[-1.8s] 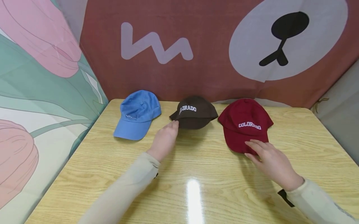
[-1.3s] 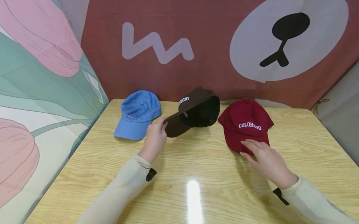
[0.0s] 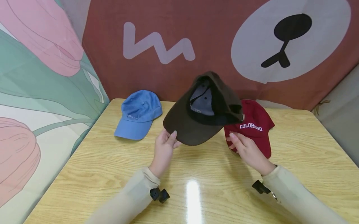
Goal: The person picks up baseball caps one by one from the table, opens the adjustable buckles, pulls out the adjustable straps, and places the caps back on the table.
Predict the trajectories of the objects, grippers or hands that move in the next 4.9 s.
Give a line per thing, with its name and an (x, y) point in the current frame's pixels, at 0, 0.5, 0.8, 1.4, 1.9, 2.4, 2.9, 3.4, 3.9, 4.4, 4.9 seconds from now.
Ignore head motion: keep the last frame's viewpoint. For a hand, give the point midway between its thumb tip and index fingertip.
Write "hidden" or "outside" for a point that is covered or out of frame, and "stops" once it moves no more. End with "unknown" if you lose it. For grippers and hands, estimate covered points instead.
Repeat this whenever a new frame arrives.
brown Colorado baseball cap: (204, 110) (212, 112) (219, 114) (224, 115) (223, 115) (214, 117) (204, 119) (205, 124) (209, 127) (204, 127) (209, 133)
left hand: (179, 130) (187, 134) (193, 140) (188, 137) (199, 135) (210, 136) (218, 132) (209, 133) (206, 126) (203, 123) (210, 129)
right hand: (231, 135) (230, 130) (235, 125) (250, 119) (253, 120) (248, 118) (238, 122) (237, 124) (235, 125) (233, 136) (220, 126)

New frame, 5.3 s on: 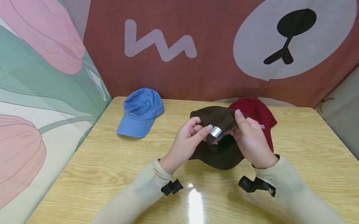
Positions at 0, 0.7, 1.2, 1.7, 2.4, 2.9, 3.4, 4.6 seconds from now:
brown Colorado baseball cap: (218, 136) (222, 138) (220, 141) (219, 144) (218, 143) (212, 148) (204, 146) (210, 145)
left hand: (211, 129) (209, 127) (218, 137) (215, 143) (211, 137) (204, 118) (198, 111) (204, 110)
right hand: (229, 117) (228, 118) (225, 125) (222, 130) (224, 124) (215, 118) (213, 114) (212, 108)

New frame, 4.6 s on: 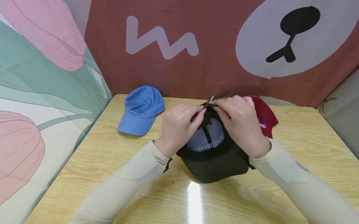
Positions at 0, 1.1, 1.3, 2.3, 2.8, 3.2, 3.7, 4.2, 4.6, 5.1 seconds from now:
brown Colorado baseball cap: (212, 144) (217, 145) (218, 142) (210, 144) (211, 144) (211, 135) (210, 131) stops
left hand: (206, 109) (210, 108) (213, 106) (203, 109) (203, 111) (202, 106) (200, 102) (199, 103) stops
right hand: (215, 107) (219, 106) (222, 105) (215, 107) (217, 108) (217, 101) (216, 96) stops

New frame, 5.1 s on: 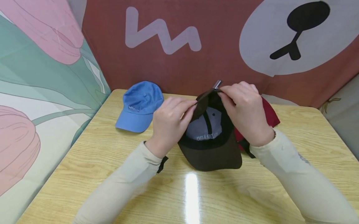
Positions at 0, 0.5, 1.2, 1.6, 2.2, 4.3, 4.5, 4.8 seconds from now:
brown Colorado baseball cap: (210, 132) (211, 131) (213, 125) (216, 119) (215, 119) (197, 107) (199, 109) (207, 109)
left hand: (199, 103) (197, 104) (193, 103) (194, 109) (185, 119) unknown
right hand: (219, 93) (221, 93) (227, 87) (228, 85) (235, 82) (213, 136) (214, 139) (226, 136)

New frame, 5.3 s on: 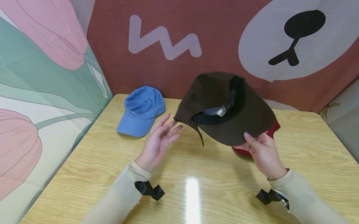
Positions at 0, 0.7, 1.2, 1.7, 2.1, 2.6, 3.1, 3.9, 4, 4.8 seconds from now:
brown Colorado baseball cap: (225, 109) (224, 109) (214, 106) (203, 110) (202, 117) (200, 119) stops
left hand: (170, 120) (159, 127) (150, 129) (146, 127) (145, 128) (147, 127) (146, 127) (134, 128) (133, 127) (133, 124)
right hand: (244, 131) (252, 126) (243, 121) (220, 124) (213, 130) (205, 140) (205, 142) (221, 145) (223, 145) (226, 146)

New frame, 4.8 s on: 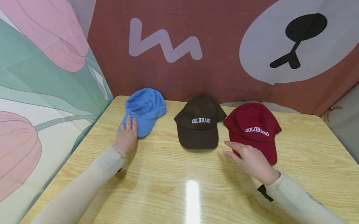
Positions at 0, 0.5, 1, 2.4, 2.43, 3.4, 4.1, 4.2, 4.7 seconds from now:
light blue baseball cap: (142, 112) (144, 106) (146, 111) (164, 100) (165, 100) (185, 106) (199, 117) (200, 115) (208, 111)
left hand: (133, 126) (125, 122) (122, 121) (137, 124) (138, 124) (153, 130) (163, 133) (164, 133) (176, 140)
right hand: (227, 149) (226, 149) (226, 150) (221, 139) (221, 138) (222, 115) (238, 110) (239, 110) (247, 101)

